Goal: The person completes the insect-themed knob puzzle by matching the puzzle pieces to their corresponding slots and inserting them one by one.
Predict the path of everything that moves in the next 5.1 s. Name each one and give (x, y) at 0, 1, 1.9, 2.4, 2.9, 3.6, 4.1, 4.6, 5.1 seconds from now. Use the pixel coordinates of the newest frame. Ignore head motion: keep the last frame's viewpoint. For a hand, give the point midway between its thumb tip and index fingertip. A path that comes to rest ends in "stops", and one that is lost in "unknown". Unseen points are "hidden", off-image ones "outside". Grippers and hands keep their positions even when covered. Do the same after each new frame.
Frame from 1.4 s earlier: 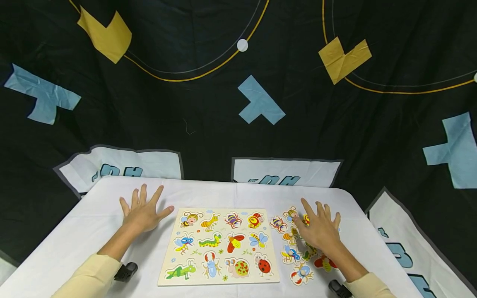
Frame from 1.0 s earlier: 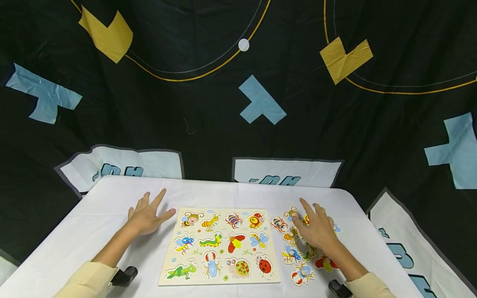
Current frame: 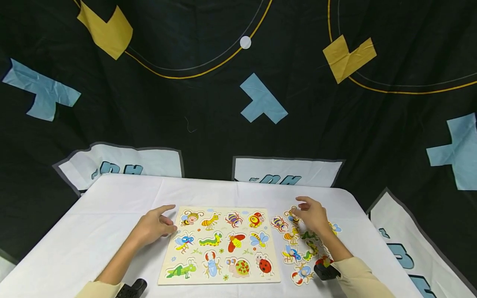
bee puzzle piece: (293, 215) (292, 215) (292, 214) (292, 214) (289, 213) (276, 212) (263, 211) (245, 212) (229, 211)
left hand: (171, 216) (170, 226) stops
right hand: (289, 202) (287, 211) (287, 214) (287, 214) (285, 211) (272, 209) (259, 209) (241, 210) (225, 209)

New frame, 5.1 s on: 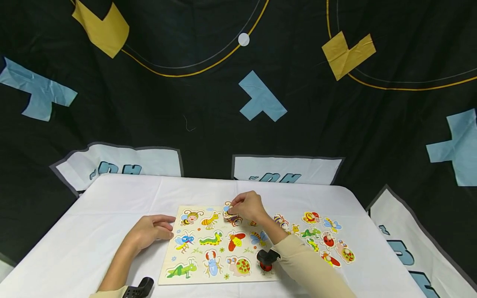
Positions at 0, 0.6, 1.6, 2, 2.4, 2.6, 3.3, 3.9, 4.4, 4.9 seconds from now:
bee puzzle piece: (230, 210) (214, 210) (193, 214) (188, 216) stops
right hand: (225, 208) (211, 209) (190, 212) (185, 214) (183, 215) (182, 216) (183, 216) (192, 213) (210, 210) (225, 211)

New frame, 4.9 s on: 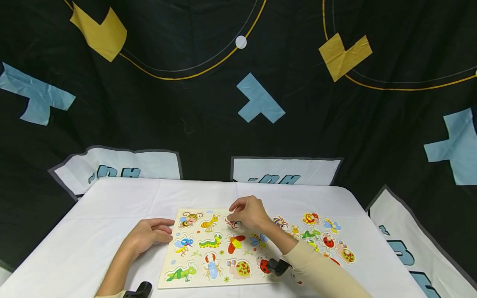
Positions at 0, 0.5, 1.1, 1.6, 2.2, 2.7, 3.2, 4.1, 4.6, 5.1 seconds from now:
right hand: (224, 213) (242, 216) (259, 217) (271, 219) (280, 226) (283, 231) (284, 233) (284, 234) (284, 233) (281, 229)

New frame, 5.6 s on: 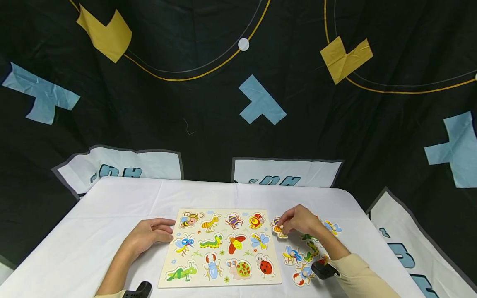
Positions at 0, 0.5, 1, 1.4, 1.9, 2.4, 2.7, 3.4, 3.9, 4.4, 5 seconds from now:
orange ant puzzle piece: (280, 229) (270, 227) (262, 224) (253, 221) (241, 220) (233, 222) (228, 222) (217, 223) (213, 223) (210, 222) (207, 222)
right hand: (274, 227) (264, 224) (256, 222) (248, 219) (236, 218) (226, 219) (222, 220) (212, 221) (208, 220) (205, 220) (202, 222)

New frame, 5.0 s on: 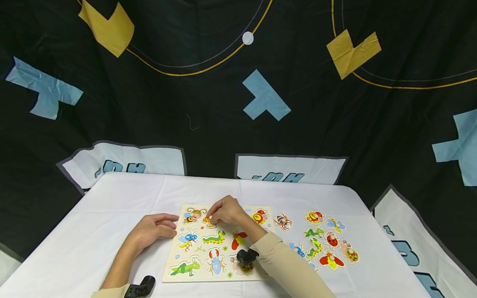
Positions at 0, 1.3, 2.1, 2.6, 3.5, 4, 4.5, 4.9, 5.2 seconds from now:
right hand: (205, 218) (204, 216) (206, 217) (206, 218) (210, 216) (222, 212) (240, 210) (254, 210) (262, 211)

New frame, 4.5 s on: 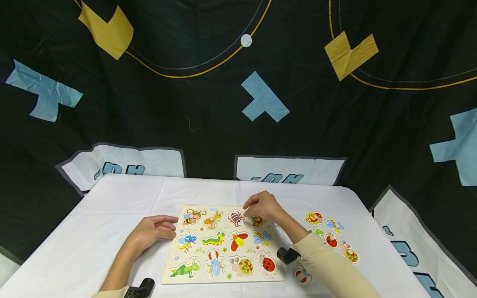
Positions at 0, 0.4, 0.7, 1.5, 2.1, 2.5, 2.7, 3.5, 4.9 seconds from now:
striped spider puzzle piece: (282, 222) (282, 222) (282, 222) (282, 222) (283, 222) (283, 222) (283, 223) (282, 222) (257, 219)
right hand: (239, 211) (253, 211) (261, 211) (274, 217) (275, 220) (275, 221) (275, 221) (275, 220) (251, 215)

